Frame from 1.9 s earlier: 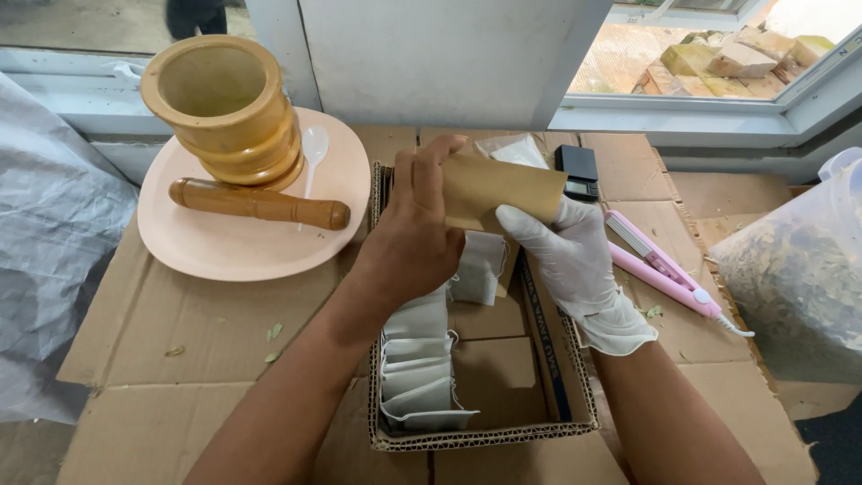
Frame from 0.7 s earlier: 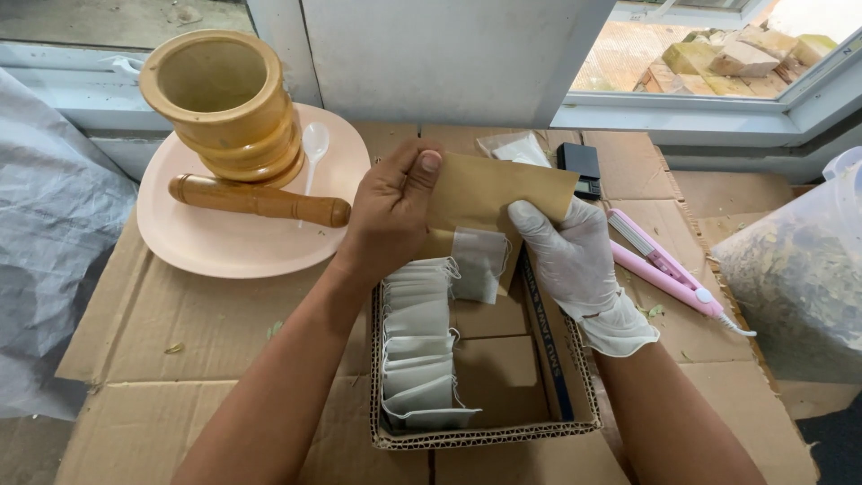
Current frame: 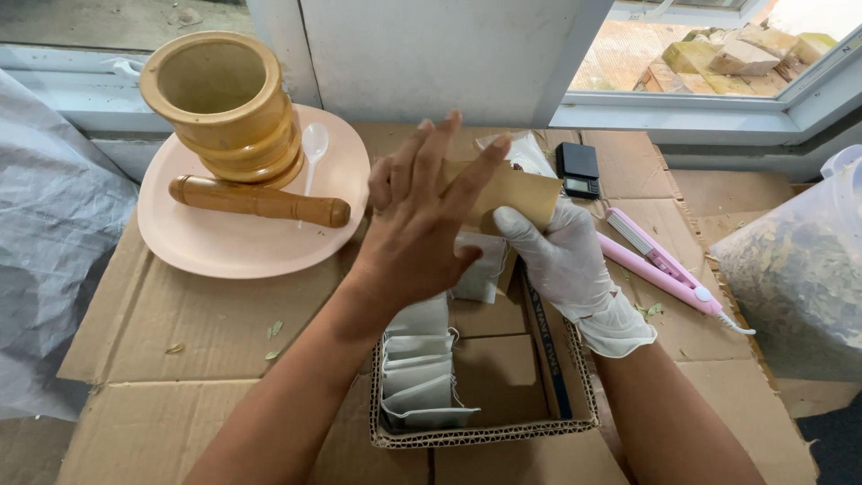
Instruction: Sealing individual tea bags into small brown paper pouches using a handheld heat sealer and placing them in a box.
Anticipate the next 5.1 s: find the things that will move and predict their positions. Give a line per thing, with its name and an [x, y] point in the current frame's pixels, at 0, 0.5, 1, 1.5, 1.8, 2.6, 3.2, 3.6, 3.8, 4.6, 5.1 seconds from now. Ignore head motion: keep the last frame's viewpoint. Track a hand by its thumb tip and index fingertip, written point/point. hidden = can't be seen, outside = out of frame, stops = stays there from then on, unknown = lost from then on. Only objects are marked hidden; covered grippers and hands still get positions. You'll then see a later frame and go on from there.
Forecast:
brown paper pouch: [493, 195] [482, 194] [480, 178] [497, 187] [492, 185] [465, 170] [470, 178] [468, 175] [469, 174] [477, 181] [471, 188]
white tea bag: [481, 268] [481, 268] [481, 268] [481, 268] [481, 268] [481, 268] [481, 268] [501, 232] [509, 217] [559, 127] [549, 95]
left hand: [473, 252]/[497, 146] [457, 216]/[478, 149] [470, 228]/[459, 127] [516, 236]/[471, 138] [511, 248]/[460, 147] [506, 230]/[443, 145] [501, 240]/[438, 148] [501, 239]/[434, 144] [503, 243]/[436, 141] [501, 243]/[447, 140] [510, 254]/[443, 144]
right hand: [500, 212]/[486, 201] [488, 232]/[467, 202] [505, 211]/[512, 200] [505, 227]/[544, 167] [511, 234]/[555, 168] [504, 215]/[511, 201] [519, 219]/[523, 189] [507, 217]/[513, 201] [511, 212]/[509, 192] [577, 112]/[599, 62] [545, 123]/[584, 72]

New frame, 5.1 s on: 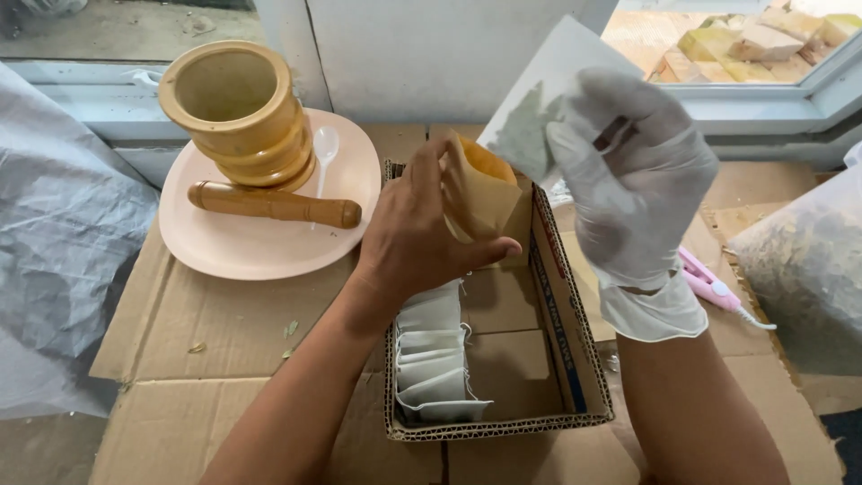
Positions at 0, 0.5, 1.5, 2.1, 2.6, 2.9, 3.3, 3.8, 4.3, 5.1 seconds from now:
brown paper pouch: [480, 190] [491, 213] [490, 215] [491, 206] [492, 204] [492, 204] [481, 190] [470, 183] stops
white tea bag: [552, 102] [533, 114] [512, 130] [497, 160] [500, 159] [495, 158] [494, 155] [478, 146] [477, 147] [488, 154]
left hand: [519, 255]/[451, 147] [522, 284]/[472, 174] [515, 286]/[465, 185] [521, 282]/[466, 166] [515, 279]/[465, 156] [514, 284]/[462, 157] [510, 249]/[452, 148] [502, 237]/[437, 139] [503, 237]/[435, 137] [447, 230]/[454, 129]
right hand: [552, 126]/[590, 74] [540, 135]/[534, 125] [496, 157]/[504, 130] [521, 150]/[518, 121] [518, 160]/[514, 138] [509, 165]/[512, 147] [549, 146]/[534, 135] [505, 239]/[522, 150] [509, 230]/[533, 155] [501, 174]/[499, 148]

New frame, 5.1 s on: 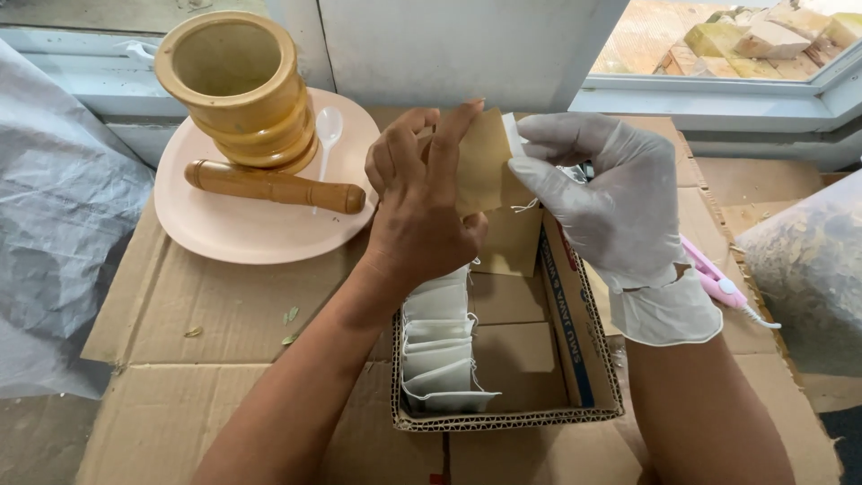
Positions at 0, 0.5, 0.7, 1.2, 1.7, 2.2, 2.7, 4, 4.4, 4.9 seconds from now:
brown paper pouch: [482, 164] [488, 165] [490, 165] [496, 164] [495, 165] [498, 159] [502, 157] [501, 149] [509, 148] [485, 171]
left hand: [459, 218]/[472, 111] [525, 222]/[473, 115] [518, 217]/[474, 116] [511, 214]/[478, 120] [502, 213]/[484, 122] [500, 217]/[469, 115] [508, 214]/[468, 111] [510, 213]/[460, 114] [505, 217]/[465, 117] [536, 215]/[459, 100]
right hand: [521, 159]/[519, 131] [503, 177]/[520, 117] [503, 185]/[518, 111] [490, 190]/[551, 67] [494, 202]/[542, 79] [507, 187]/[551, 70] [520, 176]/[558, 56] [523, 160]/[572, 59] [535, 156]/[581, 56] [503, 191]/[518, 95]

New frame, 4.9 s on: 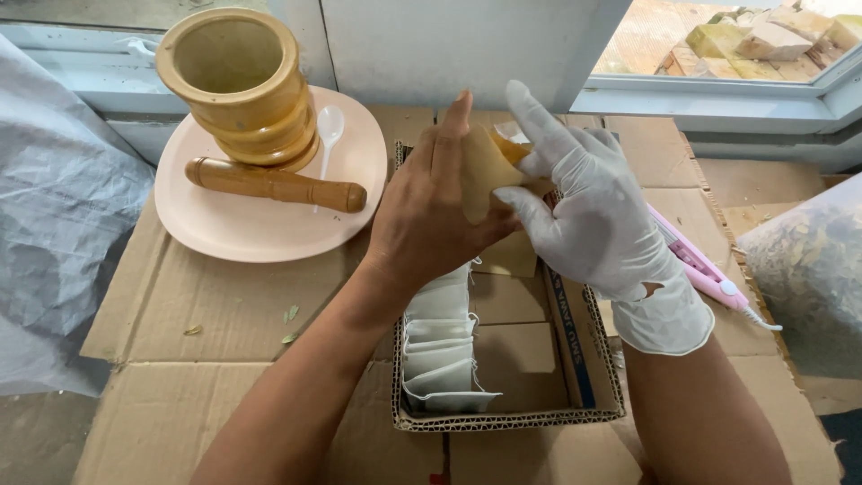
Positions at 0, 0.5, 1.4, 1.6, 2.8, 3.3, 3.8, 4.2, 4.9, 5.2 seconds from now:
brown paper pouch: [488, 170] [496, 170] [507, 208] [505, 202] [500, 194] [500, 192] [502, 195] [499, 194] [497, 223] [501, 215]
left hand: [539, 215]/[462, 98] [539, 226]/[462, 100] [527, 264]/[515, 152] [535, 253]/[501, 142] [528, 244]/[488, 134] [527, 234]/[485, 130] [526, 242]/[485, 128] [533, 248]/[487, 135] [483, 245]/[483, 213] [486, 234]/[477, 192]
right hand: [506, 191]/[522, 94] [530, 182]/[537, 96] [535, 165]/[544, 95] [556, 184]/[541, 117] [562, 197]/[516, 138] [515, 222]/[519, 90] [537, 226]/[507, 106] [521, 221]/[526, 105] [514, 250]/[518, 204] [524, 227]/[533, 190]

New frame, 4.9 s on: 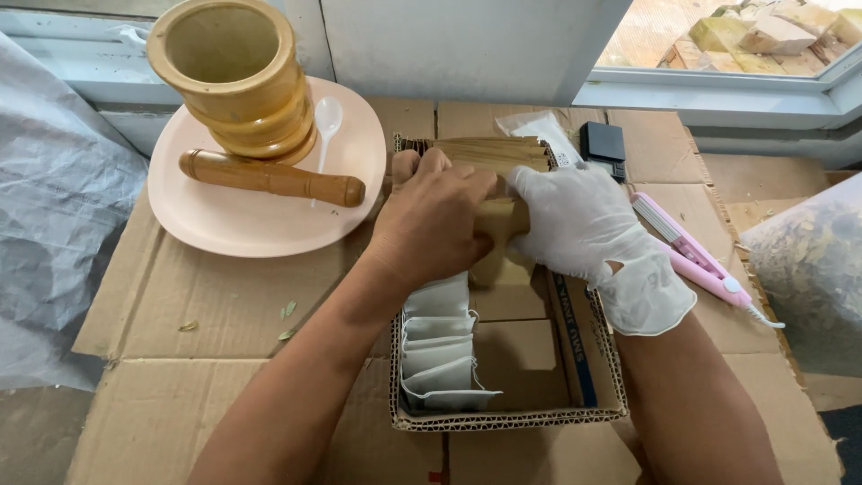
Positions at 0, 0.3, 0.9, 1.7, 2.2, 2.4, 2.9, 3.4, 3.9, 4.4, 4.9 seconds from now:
brown paper pouch: [498, 218] [503, 210] [502, 212] [498, 209] [499, 207] [496, 205] [492, 204] [500, 194] stops
pink handheld heat sealer: [688, 256] [688, 256] [688, 256] [688, 256] [688, 256] [688, 256] [688, 256] [688, 256] [688, 256] [688, 256] [694, 230]
left hand: [485, 240]/[485, 207] [488, 229]/[480, 186] [493, 211]/[480, 174] [488, 197]/[477, 175] [481, 199]/[470, 169] [473, 190]/[465, 159] [480, 173]/[473, 145] [523, 223]/[489, 126] [569, 253]/[541, 137] [676, 271]/[664, 199] [684, 278]/[690, 235]
right hand: [516, 246]/[521, 198] [526, 222]/[536, 185] [537, 206]/[528, 181] [521, 185]/[516, 173] [523, 193]/[512, 169] [524, 192]/[515, 157] [517, 190]/[512, 161] [499, 225]/[493, 141] [531, 227]/[540, 154] [675, 232]/[693, 195] [660, 262]/[682, 230]

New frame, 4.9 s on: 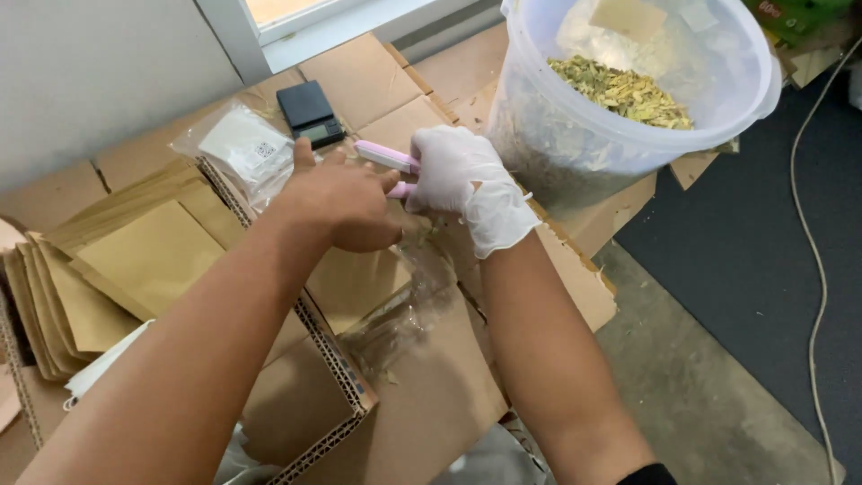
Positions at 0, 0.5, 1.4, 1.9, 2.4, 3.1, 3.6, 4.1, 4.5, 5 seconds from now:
brown paper pouch: [151, 256] [151, 256] [178, 291] [182, 290] [142, 297] [155, 307] [155, 307] [160, 302] stops
pink handheld heat sealer: [397, 171] [331, 146] outside outside outside outside outside outside outside outside
left hand: [403, 228]/[405, 174] [348, 194]/[347, 142] [124, 295]/[96, 270] [118, 288]/[100, 272] [63, 287]/[78, 294] [95, 289]/[18, 252] [131, 309]/[76, 256] [131, 303]/[94, 267] [124, 301]/[96, 269] [121, 299]/[90, 275]
right hand: [407, 208]/[415, 163] [359, 167]/[368, 106] [141, 246]/[124, 197] [144, 244]/[132, 189] [141, 242]/[129, 176] [127, 288]/[98, 228] [139, 273]/[131, 236] [128, 268]/[139, 246] [138, 262]/[157, 242] [119, 261]/[150, 246]

